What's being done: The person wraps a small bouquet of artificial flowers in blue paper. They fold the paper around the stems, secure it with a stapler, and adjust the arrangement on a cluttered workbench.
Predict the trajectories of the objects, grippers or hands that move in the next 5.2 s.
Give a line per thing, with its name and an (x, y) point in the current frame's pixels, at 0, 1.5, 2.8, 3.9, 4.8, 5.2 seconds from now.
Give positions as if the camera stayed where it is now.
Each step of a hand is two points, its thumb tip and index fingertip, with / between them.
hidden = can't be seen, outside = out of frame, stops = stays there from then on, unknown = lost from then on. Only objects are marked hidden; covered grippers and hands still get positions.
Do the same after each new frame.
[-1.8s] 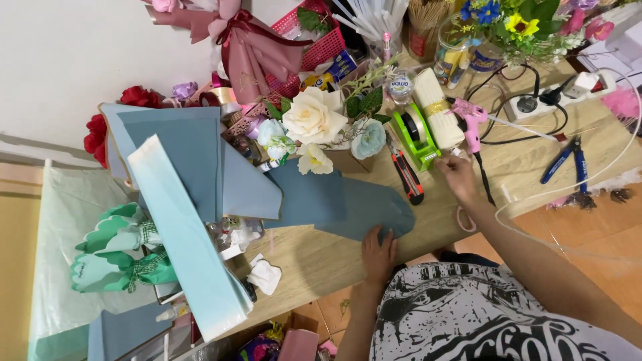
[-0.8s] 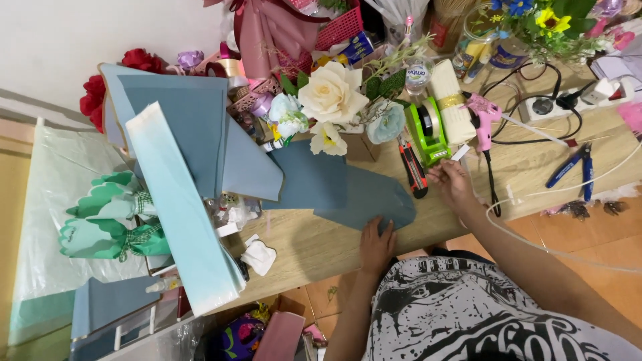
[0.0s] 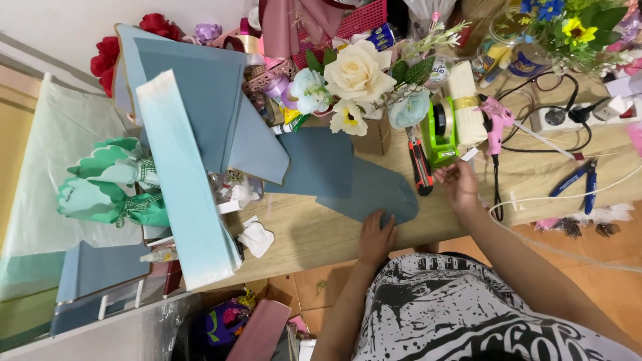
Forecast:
left hand: (396, 226)/(394, 217) (398, 230)/(395, 218) (400, 235)/(397, 219) (403, 243)/(394, 220) (395, 238)/(395, 221) (392, 244)/(399, 233)
right hand: (456, 156)/(452, 166) (445, 163)/(441, 171) (397, 213)/(398, 212) (401, 212)/(410, 202) (416, 213)/(424, 199) (404, 214)/(410, 212)

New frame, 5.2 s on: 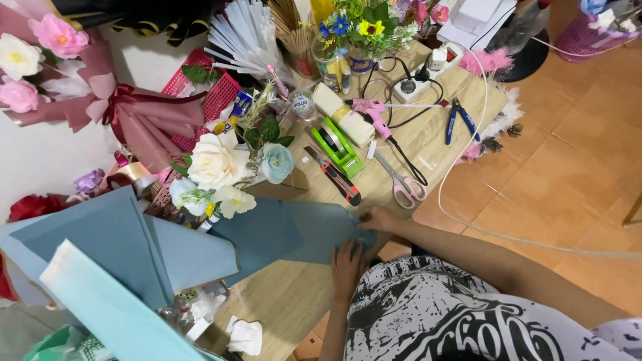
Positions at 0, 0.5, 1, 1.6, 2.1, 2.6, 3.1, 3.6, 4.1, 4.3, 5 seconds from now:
pleated blue paper sheet: (323, 231) (328, 245) (305, 199) (345, 84) (394, 47) (297, 41) (240, 79) (251, 96) (259, 101) (255, 105) (223, 112)
artificial flower bouquet in cardboard holder: (237, 173) (237, 173) (237, 173) (237, 173) (237, 173) (253, 172) (261, 171) (277, 167) (283, 163) (277, 165) (273, 183)
left hand: (363, 257)/(362, 244) (361, 274)/(360, 267) (340, 232)/(324, 273) (345, 198)/(333, 188) (267, 245)/(264, 242) (259, 215)/(225, 183) (257, 192)/(251, 170) (264, 183)/(259, 171) (263, 179)/(251, 166) (257, 176)/(246, 166) (270, 195)/(253, 193)
right hand: (355, 225)/(361, 219) (372, 226)/(353, 237) (355, 206)/(370, 198) (379, 182)/(381, 150) (397, 118)/(409, 104) (300, 112)/(309, 102) (283, 127)/(289, 107) (305, 160)/(310, 135) (312, 182)/(314, 151) (299, 193)/(299, 164) (294, 192)/(294, 160)

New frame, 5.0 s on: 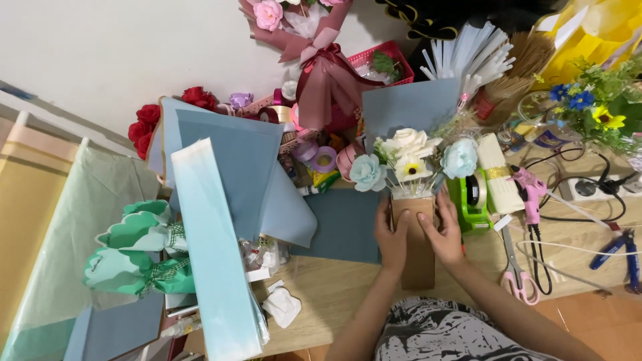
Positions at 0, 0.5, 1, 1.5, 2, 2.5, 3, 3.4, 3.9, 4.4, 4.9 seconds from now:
pleated blue paper sheet: (411, 112) (404, 136) (401, 137) (403, 133) (410, 135) (409, 130) (423, 127) (445, 121) (450, 122) (436, 125) (432, 128)
artificial flower bouquet in cardboard holder: (413, 199) (415, 213) (411, 213) (411, 212) (415, 212) (413, 206) (418, 203) (422, 196) (421, 195) (413, 196) (411, 196)
left hand: (410, 209)/(387, 195) (409, 228)/(390, 215) (405, 224)/(388, 214) (411, 227)/(380, 210) (409, 225)/(393, 213) (404, 219)/(392, 211) (451, 217)/(395, 205) (449, 214)/(394, 195) (448, 214)/(393, 194) (436, 211)/(388, 196) (440, 213)/(379, 190)
right hand: (421, 216)/(440, 189) (425, 233)/(441, 208) (420, 231)/(435, 210) (416, 236)/(441, 206) (423, 233)/(440, 211) (419, 227)/(438, 207) (432, 239)/(463, 211) (434, 245)/(473, 215) (422, 256)/(462, 219) (425, 257)/(446, 234) (444, 242)/(462, 218)

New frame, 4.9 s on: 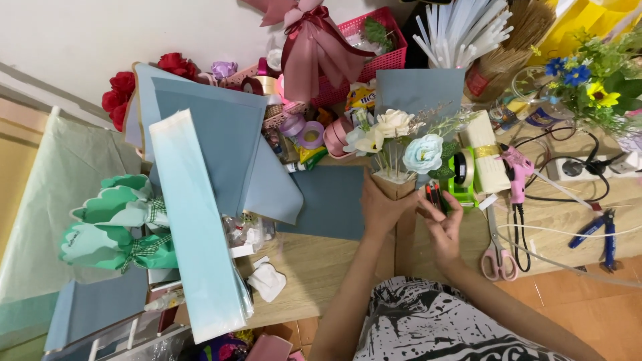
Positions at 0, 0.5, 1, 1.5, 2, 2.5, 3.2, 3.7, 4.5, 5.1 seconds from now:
pleated blue paper sheet: (421, 102) (429, 100) (462, 146) (457, 195) (468, 220) (466, 218) (455, 205) (425, 181) (411, 180) (396, 174)
artificial flower bouquet in cardboard holder: (395, 173) (399, 174) (389, 201) (387, 226) (399, 244) (398, 244) (396, 241) (382, 229) stops
left hand: (424, 191)/(365, 166) (423, 188)/(367, 166) (400, 222)/(361, 174) (397, 252)/(372, 209) (408, 271)/(385, 229) (408, 272)/(387, 231) (407, 268)/(381, 221) (397, 248)/(364, 209) (365, 216)/(359, 219) (377, 248)/(351, 223)
right hand: (428, 221)/(447, 196) (406, 238)/(430, 204) (529, 147)/(528, 134) (455, 185)/(475, 189) (453, 193)/(450, 185) (457, 190)/(449, 180) (465, 192)/(465, 189) (481, 190)/(479, 204) (370, 238)/(385, 238) (380, 250)/(401, 238)

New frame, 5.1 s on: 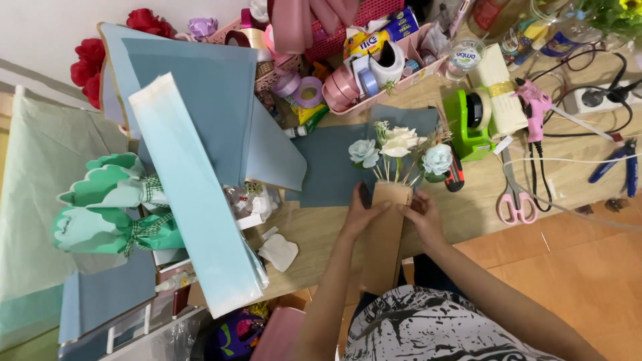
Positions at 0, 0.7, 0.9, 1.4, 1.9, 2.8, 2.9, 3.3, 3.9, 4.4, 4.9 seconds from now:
pleated blue paper sheet: (406, 123) (435, 131) (429, 128) (416, 120) (403, 113) (398, 119) (400, 117) (395, 115) (402, 109) (394, 119) (394, 119)
artificial flower bouquet in cardboard holder: (393, 189) (418, 167) (424, 164) (422, 166) (430, 176) (430, 180) (429, 180) (427, 179) (428, 174) (420, 165) (423, 167)
left hand: (393, 203)/(361, 183) (369, 153)/(390, 150) (387, 154)/(403, 149) (394, 165)/(408, 161) (407, 176)/(402, 181) (434, 185)/(415, 182) (433, 185)/(413, 182) (433, 183)/(412, 181) (429, 178)/(410, 175) (443, 172)/(402, 173) (456, 168)/(403, 171)
right hand: (396, 206)/(415, 192) (438, 189)/(448, 148) (442, 185)/(451, 152) (440, 178)/(435, 161) (443, 193)/(446, 166) (440, 195)/(447, 164) (441, 196)/(448, 166) (438, 191)/(444, 166) (439, 187)/(448, 165) (442, 195)/(471, 161) (456, 203)/(476, 172)

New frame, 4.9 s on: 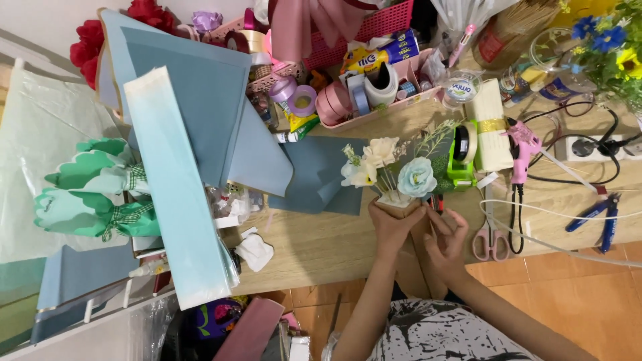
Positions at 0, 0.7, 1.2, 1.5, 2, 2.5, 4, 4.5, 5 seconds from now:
pleated blue paper sheet: (323, 178) hidden hidden hidden hidden hidden (384, 217) (401, 239) (403, 197)
artificial flower bouquet in cardboard holder: (397, 196) (400, 193) (389, 180) (351, 189) (326, 269) (389, 350) (346, 294) (346, 276) (341, 257)
left hand: (426, 204)/(380, 195) (432, 195)/(363, 180) (416, 190)/(359, 179) (380, 198)/(330, 188) (357, 295)/(284, 253) outside/(349, 348) (359, 316)/(308, 268) (353, 304)/(315, 242) (346, 284)/(321, 223)
right hand: (424, 236)/(448, 209) (425, 234)/(450, 209) (404, 235)/(432, 198) (388, 237)/(407, 197) (382, 165)/(357, 196) (362, 263)/(363, 255) (389, 197)/(384, 198) (392, 198)/(392, 187) (407, 180)/(407, 172)

